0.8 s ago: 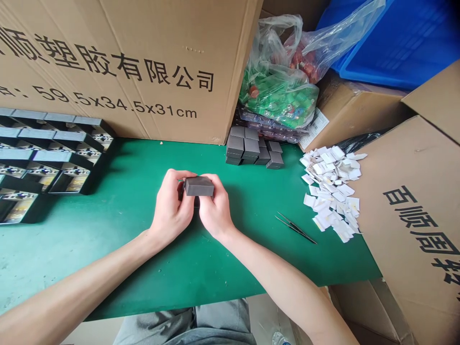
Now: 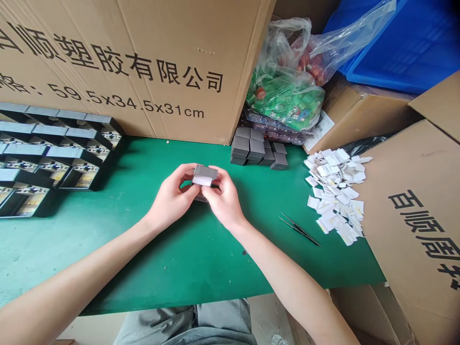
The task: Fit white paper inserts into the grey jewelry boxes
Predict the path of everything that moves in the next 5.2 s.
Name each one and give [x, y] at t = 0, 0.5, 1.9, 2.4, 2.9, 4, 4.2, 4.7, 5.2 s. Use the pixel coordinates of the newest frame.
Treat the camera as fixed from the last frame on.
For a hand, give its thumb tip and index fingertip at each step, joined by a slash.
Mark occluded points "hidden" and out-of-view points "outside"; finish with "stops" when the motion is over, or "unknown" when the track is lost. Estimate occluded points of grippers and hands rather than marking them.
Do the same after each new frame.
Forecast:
grey hinged jewelry box: [203, 181] [206, 184] [208, 182] [212, 176] [212, 182] stops
left hand: [203, 185]/[204, 170] [202, 187]/[203, 172] [199, 183]/[204, 174] [212, 191]/[207, 166] [215, 199]/[210, 172] stops
right hand: [202, 185]/[208, 170] [203, 184]/[203, 173] [200, 187]/[208, 166] [218, 172]/[229, 160] [212, 182]/[210, 185] [213, 179]/[209, 181] [214, 179]/[208, 179] [212, 185]/[206, 189] [212, 181]/[214, 184]

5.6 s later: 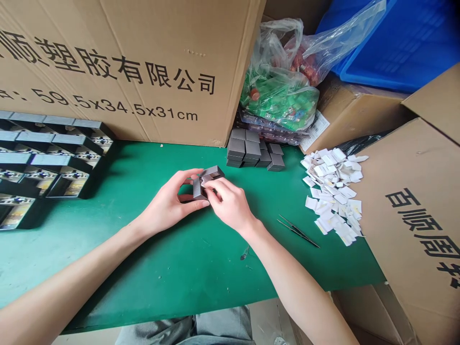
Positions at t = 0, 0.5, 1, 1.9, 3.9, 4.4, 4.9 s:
left hand: [210, 201]/[203, 173] [211, 204]/[208, 177] [209, 202]/[203, 173] [208, 200]/[202, 171] [204, 196]/[194, 165] [206, 199]/[199, 167] [205, 202]/[201, 168]
right hand: [209, 188]/[203, 188] [209, 191]/[199, 192] [209, 193]/[195, 193] [208, 193]/[194, 187] [202, 191]/[193, 182] unknown

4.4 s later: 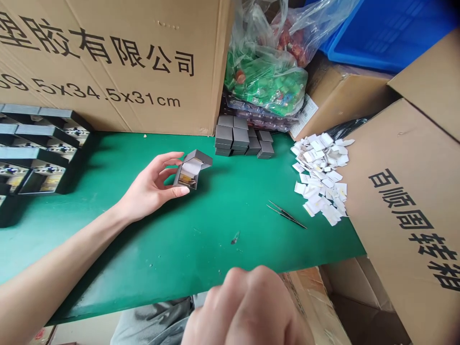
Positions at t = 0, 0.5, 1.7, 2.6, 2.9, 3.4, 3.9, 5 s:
grey hinged jewelry box: [191, 172] [194, 175] [195, 176] [197, 179] [198, 180] [199, 181] [200, 185] [194, 176]
left hand: [191, 189]/[184, 157] [191, 192]/[185, 158] [195, 194]/[188, 163] [197, 197]/[192, 166] [196, 198]/[192, 167] [197, 199]/[193, 168] [198, 203]/[197, 169] [196, 192]/[189, 161]

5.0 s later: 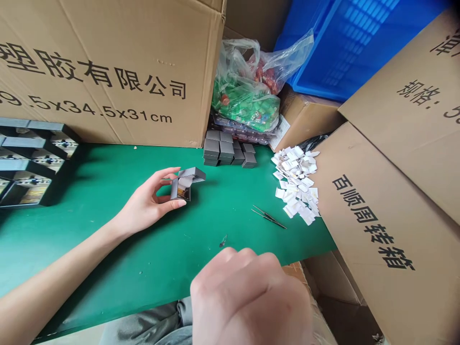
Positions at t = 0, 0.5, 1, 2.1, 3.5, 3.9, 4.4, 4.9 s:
grey hinged jewelry box: [185, 185] [185, 183] [184, 180] [181, 180] [180, 177] [179, 179] [182, 188] [183, 189]
flat white paper insert: hidden hidden hidden [264, 179] [202, 194] [206, 179] [185, 181] [183, 182]
left hand: [187, 199]/[181, 171] [187, 198]/[179, 170] [186, 195]/[178, 167] [182, 197]/[177, 164] [181, 194]/[172, 166] [182, 195]/[173, 167] [186, 203]/[180, 176] [187, 206]/[182, 179]

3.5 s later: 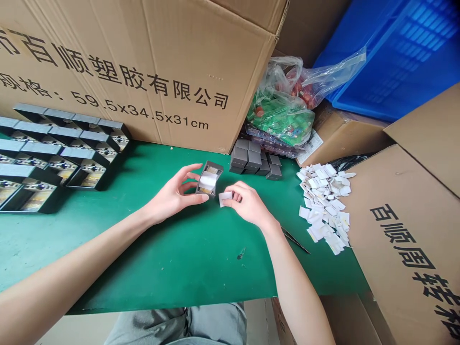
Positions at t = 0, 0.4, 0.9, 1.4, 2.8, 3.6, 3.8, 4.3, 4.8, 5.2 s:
grey hinged jewelry box: [209, 179] [208, 181] [209, 190] [211, 191] [213, 191] [212, 191] [212, 189] [210, 184] [208, 187] [198, 180]
flat white paper insert: [226, 198] [232, 185] [213, 184] [211, 185] [216, 185] [215, 185] [215, 183] hidden hidden hidden
left hand: [209, 197]/[203, 167] [210, 197]/[203, 169] [212, 206]/[208, 178] [214, 209]/[210, 181] [213, 211]/[212, 182] [213, 208]/[210, 181] [213, 207]/[211, 180] [212, 200]/[208, 175] [208, 201]/[203, 175] [197, 196]/[190, 172]
right hand: [223, 201]/[222, 197] [235, 184]/[233, 185] [222, 188]/[217, 187] [219, 188]/[212, 185] [233, 201]/[224, 185] [258, 266]/[242, 286] [301, 218]/[294, 211] [331, 191]/[324, 185] [323, 174]/[320, 169] [323, 172]/[322, 170]

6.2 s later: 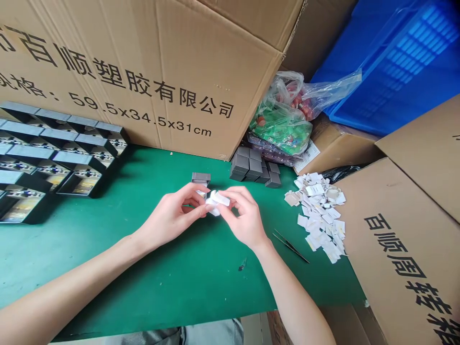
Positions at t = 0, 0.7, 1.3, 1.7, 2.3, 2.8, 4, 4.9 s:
grey hinged jewelry box: [201, 185] [201, 185] [201, 185] [201, 185] [201, 185] [201, 185] [201, 185] [208, 195]
folded white paper insert: [217, 201] [217, 199] [215, 197] [214, 202] [215, 204] [211, 204] [194, 194] [199, 200]
left hand: [215, 208]/[210, 196] [214, 204]/[214, 199] [212, 202]/[213, 189] [212, 203]/[213, 195] [218, 218]/[219, 185] [216, 208]/[221, 194] [201, 199]/[203, 191] [201, 209]/[205, 198]
right hand: [219, 205]/[216, 196] [219, 204]/[214, 190] [220, 202]/[216, 186] [212, 212]/[213, 195] [214, 210]/[216, 199] [207, 216]/[212, 200] [217, 200]/[214, 199] [205, 214]/[196, 217]

